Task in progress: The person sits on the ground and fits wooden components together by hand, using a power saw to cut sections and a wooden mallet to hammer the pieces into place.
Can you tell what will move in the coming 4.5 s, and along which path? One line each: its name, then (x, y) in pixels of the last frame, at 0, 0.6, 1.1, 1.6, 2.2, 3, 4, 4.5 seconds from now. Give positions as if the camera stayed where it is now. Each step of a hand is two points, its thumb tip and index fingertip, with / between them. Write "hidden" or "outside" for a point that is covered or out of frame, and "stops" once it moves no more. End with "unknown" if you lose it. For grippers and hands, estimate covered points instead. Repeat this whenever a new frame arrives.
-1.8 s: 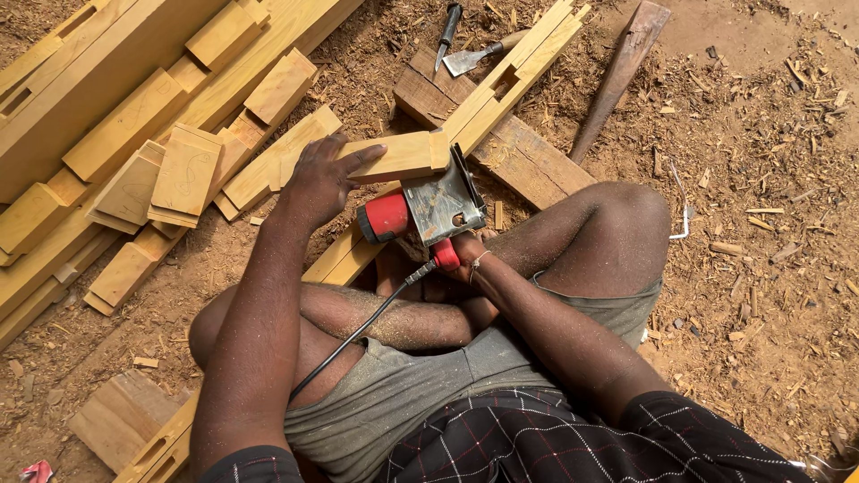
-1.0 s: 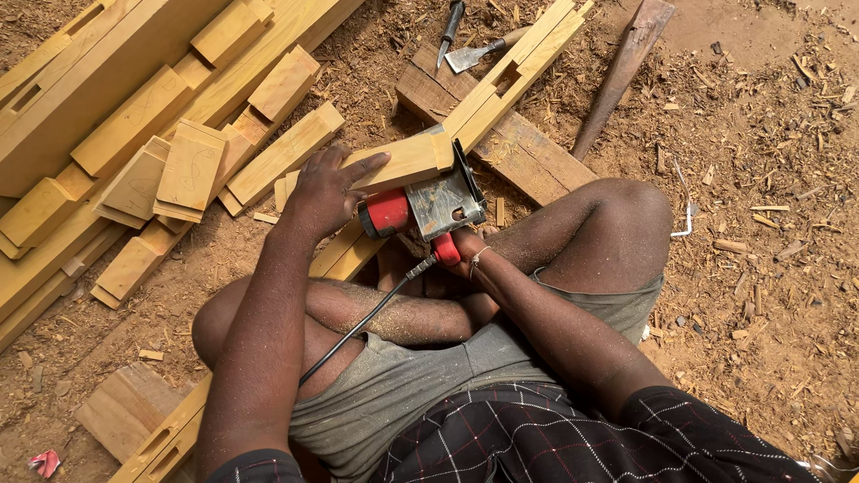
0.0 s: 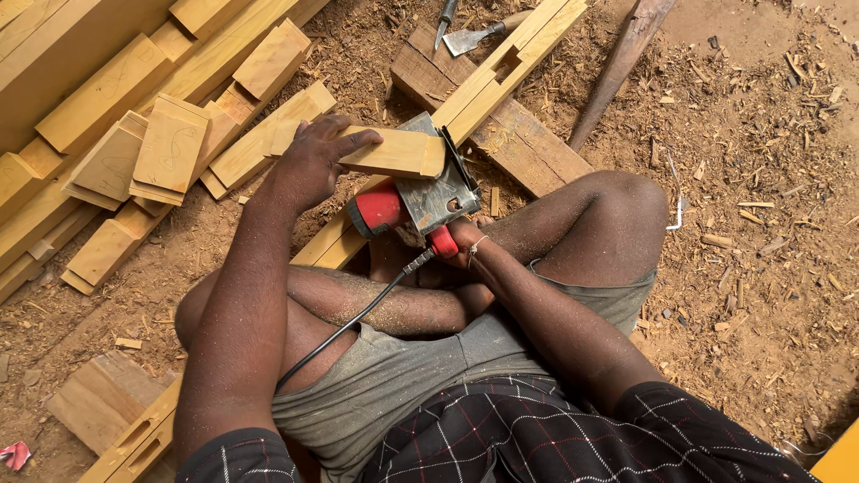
short wooden piece with tenon ends: (360, 148) (354, 147) (352, 138) (350, 135) (347, 133) (323, 127) (328, 134) (332, 135)
left hand: (344, 170)/(378, 137) (346, 175)/(373, 133) (336, 158)/(375, 126) (337, 158)/(372, 124) (330, 155)/(369, 123) (319, 139)/(352, 119) (320, 151)/(354, 115) (327, 162)/(349, 116)

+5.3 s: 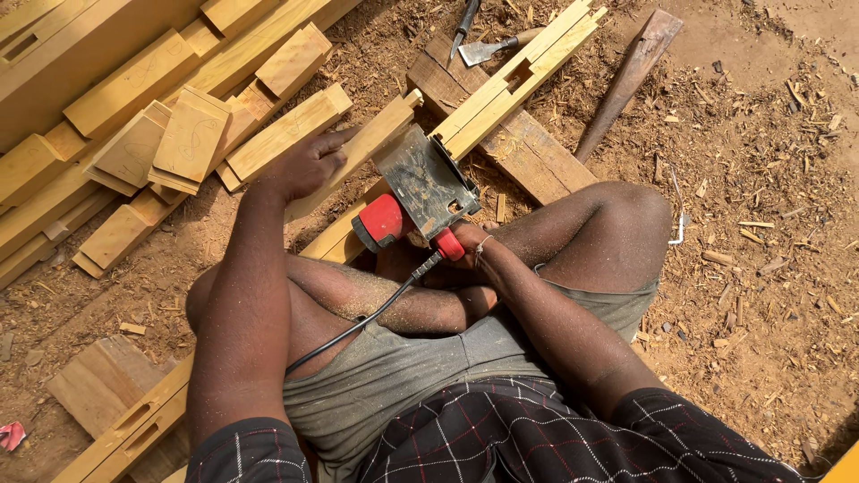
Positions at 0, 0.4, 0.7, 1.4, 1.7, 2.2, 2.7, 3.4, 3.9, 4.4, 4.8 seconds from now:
red power saw with metal base plate: (419, 199) (421, 198) (419, 194) (435, 196) (434, 201) (249, 329) outside outside hidden hidden hidden
short wooden piece with tenon ends: (354, 154) (347, 159) (336, 166) (320, 184) (285, 192) (285, 192) (285, 192) (285, 192) (285, 192) (272, 208) (278, 224)
left hand: (346, 153)/(355, 132) (332, 144)/(337, 134) (345, 168)/(336, 143) (313, 178)/(315, 153) (347, 192)/(348, 180) (166, 397)/(212, 337) outside outside outside outside (151, 324)/(137, 307)
right hand: (436, 230)/(433, 233) (438, 220)/(437, 231) (436, 221)/(435, 229) (450, 226)/(451, 228) (454, 221)/(444, 232) (334, 326)/(313, 303) (362, 363)/(335, 353) (385, 327)/(372, 327) (405, 139)/(410, 131) (362, 180)/(348, 152) (360, 201)/(383, 182)

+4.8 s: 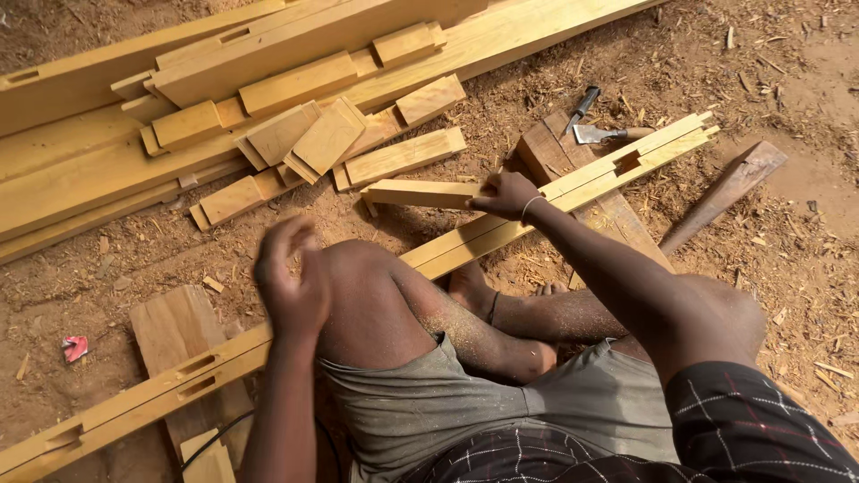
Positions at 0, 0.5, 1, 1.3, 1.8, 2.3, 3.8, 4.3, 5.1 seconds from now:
short wooden piece with tenon ends: (424, 196) (457, 173) (464, 154) (470, 151) (487, 167) (521, 200) (560, 167) (592, 180) (569, 189)
left hand: (308, 243)/(304, 226) (442, 160)/(438, 158) (448, 150)/(452, 150) (452, 152)/(458, 153) (467, 165)/(465, 158) (508, 187)/(505, 185) (522, 202)/(509, 183) (533, 216)/(530, 178) (513, 238)/(507, 217)
right hand: (468, 209)/(489, 200) (487, 253)/(515, 241) (521, 240)/(514, 251) (510, 248)/(507, 253) (519, 281)/(539, 236) (533, 314)/(560, 259) (518, 252)/(521, 263) (496, 256)/(487, 258) (519, 250)/(517, 239)

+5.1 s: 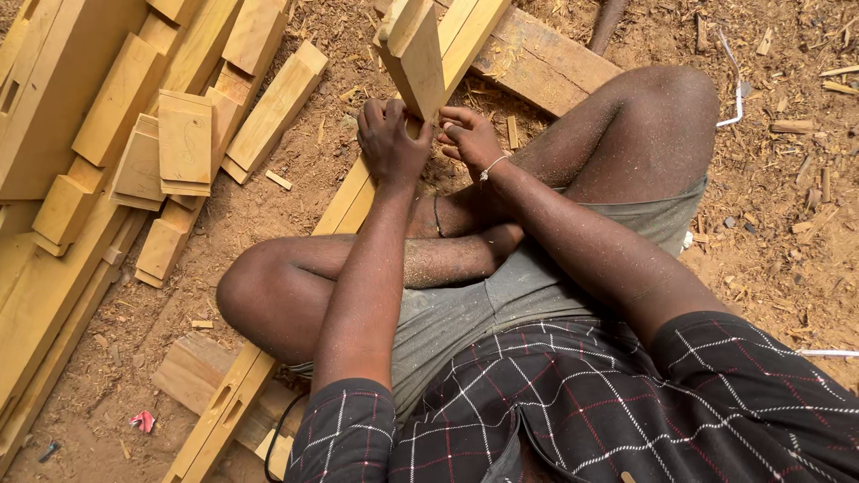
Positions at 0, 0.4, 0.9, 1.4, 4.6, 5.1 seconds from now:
left hand: (427, 124)/(402, 108) (425, 121)/(397, 105) (422, 122)/(400, 103) (421, 125)/(399, 97) (419, 123)/(397, 95) (422, 110)/(401, 77)
right hand: (449, 127)/(443, 114) (454, 98)/(452, 80) (438, 98)/(425, 73) (433, 101)/(420, 76) unknown

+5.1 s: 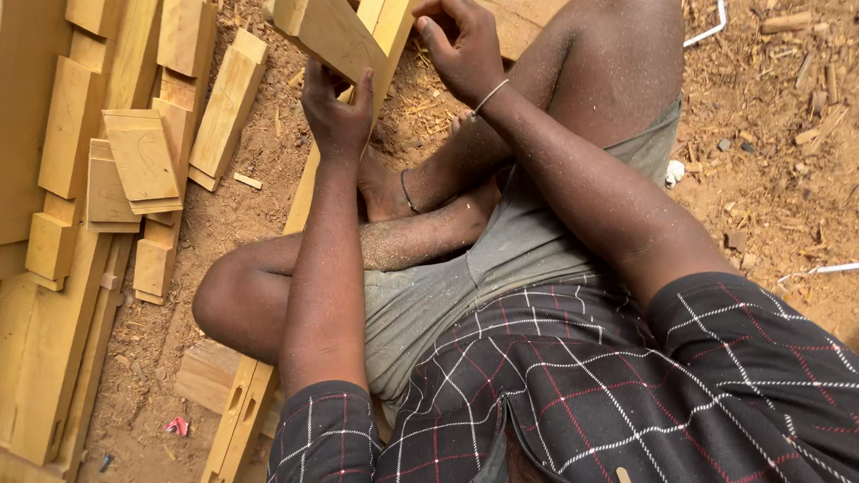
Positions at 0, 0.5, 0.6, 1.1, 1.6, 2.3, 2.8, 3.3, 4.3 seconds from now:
short wooden piece with tenon ends: (331, 32) (320, 53) (314, 48) (297, 34) (285, 40) (263, 51) (238, 78) (264, 56) (249, 58)
left hand: (368, 74)/(333, 44) (356, 78)/(313, 49) (356, 77)/(319, 49) (356, 75)/(306, 49) (385, 81)/(367, 69) (297, 49)/(246, 25) (266, 147)/(242, 133) (300, 142)/(276, 116) (407, 129)/(363, 92)
right hand: (424, 20)/(417, 16) (409, 68)/(404, 68) (392, 100)/(381, 82) (374, 140)/(371, 83) (409, 150)/(394, 92) (423, 117)/(421, 82) (413, 121)/(413, 104) (417, 125)/(414, 122) (428, 139)/(430, 135)

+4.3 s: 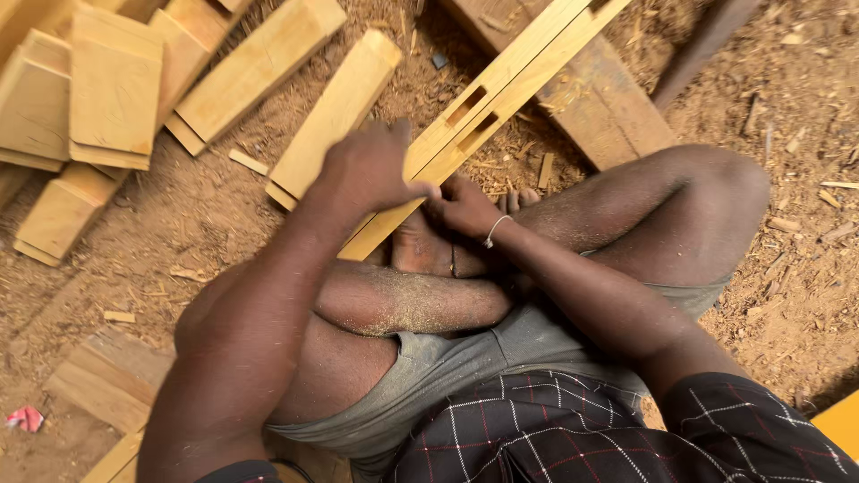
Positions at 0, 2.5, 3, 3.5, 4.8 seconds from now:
wide chisel with wooden handle: hidden outside (418, 23) (444, 62) (469, 92)
dark wooden club mallet: (709, 40) (709, 40) hidden hidden (743, 147)
left hand: (432, 199)/(394, 134) outside (456, 42)/(431, 38) (484, 80)/(461, 72) (494, 111)/(476, 105)
right hand: (428, 199)/(428, 194) (539, 21)/outside unknown

